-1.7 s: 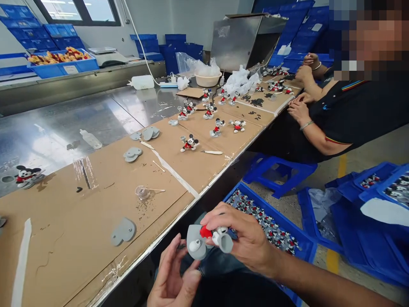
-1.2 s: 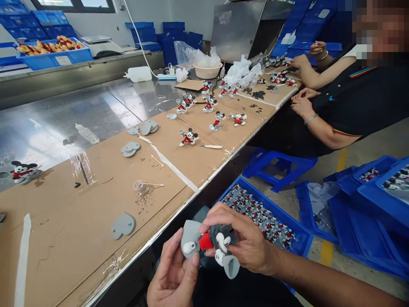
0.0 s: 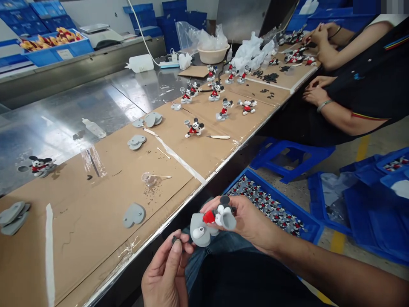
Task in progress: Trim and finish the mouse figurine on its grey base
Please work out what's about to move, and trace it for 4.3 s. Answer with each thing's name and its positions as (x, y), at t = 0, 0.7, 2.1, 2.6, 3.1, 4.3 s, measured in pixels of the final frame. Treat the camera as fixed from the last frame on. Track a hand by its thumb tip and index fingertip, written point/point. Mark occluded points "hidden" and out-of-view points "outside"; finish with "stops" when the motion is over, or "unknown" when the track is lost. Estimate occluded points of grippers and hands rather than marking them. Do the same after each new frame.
mouse figurine on grey base: (210, 220) (203, 224) (205, 222) (203, 229) (210, 227) (202, 238)
small black leg piece: (175, 240) (192, 232) hidden hidden (202, 238) (192, 244)
left hand: (181, 241)/(176, 234) (192, 239)/(181, 230) unknown
right hand: (205, 227)/(205, 218) (206, 220)/(202, 224) (212, 213)/(202, 220) (212, 226)/(205, 216) (209, 236)/(205, 221) (200, 235)/(200, 232)

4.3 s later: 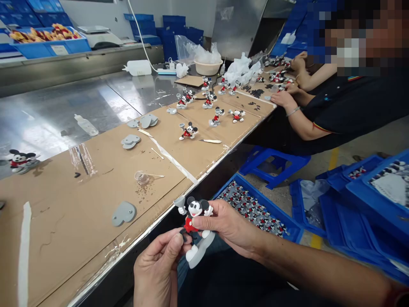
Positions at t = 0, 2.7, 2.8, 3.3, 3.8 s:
right hand: (191, 222)/(192, 223) (192, 230)/(193, 229) (190, 227)/(193, 228) (191, 233)/(188, 223) (186, 229)/(188, 223)

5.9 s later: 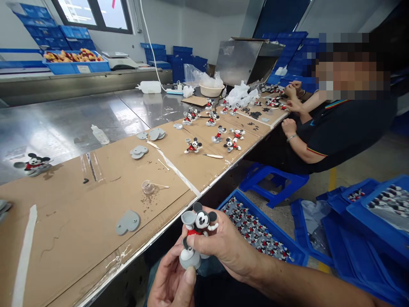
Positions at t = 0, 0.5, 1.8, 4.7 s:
mouse figurine on grey base: (194, 235) (190, 241) (160, 250) hidden
small black leg piece: (185, 243) (181, 251) (154, 260) hidden
right hand: (187, 242)/(188, 232) (184, 252)/(183, 237) (149, 255)/(153, 252) unknown

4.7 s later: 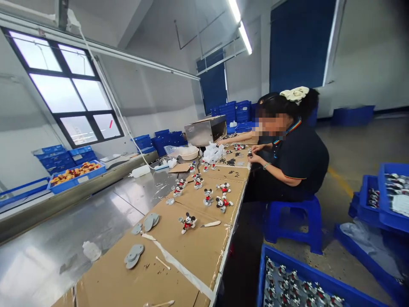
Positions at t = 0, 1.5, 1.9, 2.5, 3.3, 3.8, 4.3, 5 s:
mouse figurine on grey base: hidden outside outside outside (197, 302) stops
small black leg piece: hidden outside outside outside outside (143, 304) hidden hidden

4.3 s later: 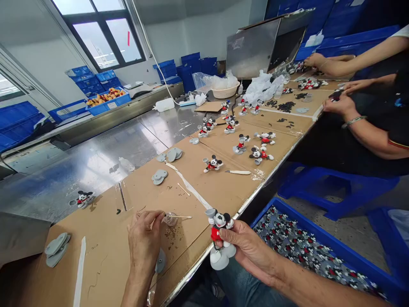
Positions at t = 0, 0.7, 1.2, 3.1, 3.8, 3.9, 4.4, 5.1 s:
mouse figurine on grey base: (218, 237) (217, 238) (218, 238) (218, 286) (225, 263) (225, 263) (226, 259) (210, 283)
left hand: (163, 212)/(166, 216) (163, 214)/(165, 217) (165, 215)/(167, 216) (179, 297)/(179, 289) (162, 216)/(166, 218) (162, 215)/(166, 217) (165, 216)/(167, 220) (191, 302)/(178, 295)
right hand: (218, 232)/(215, 230) (217, 235)/(214, 232) (217, 233)/(216, 234) (217, 280)/(211, 281) (227, 257)/(221, 255) (227, 257)/(222, 255) (230, 254)/(224, 259) (209, 280)/(205, 279)

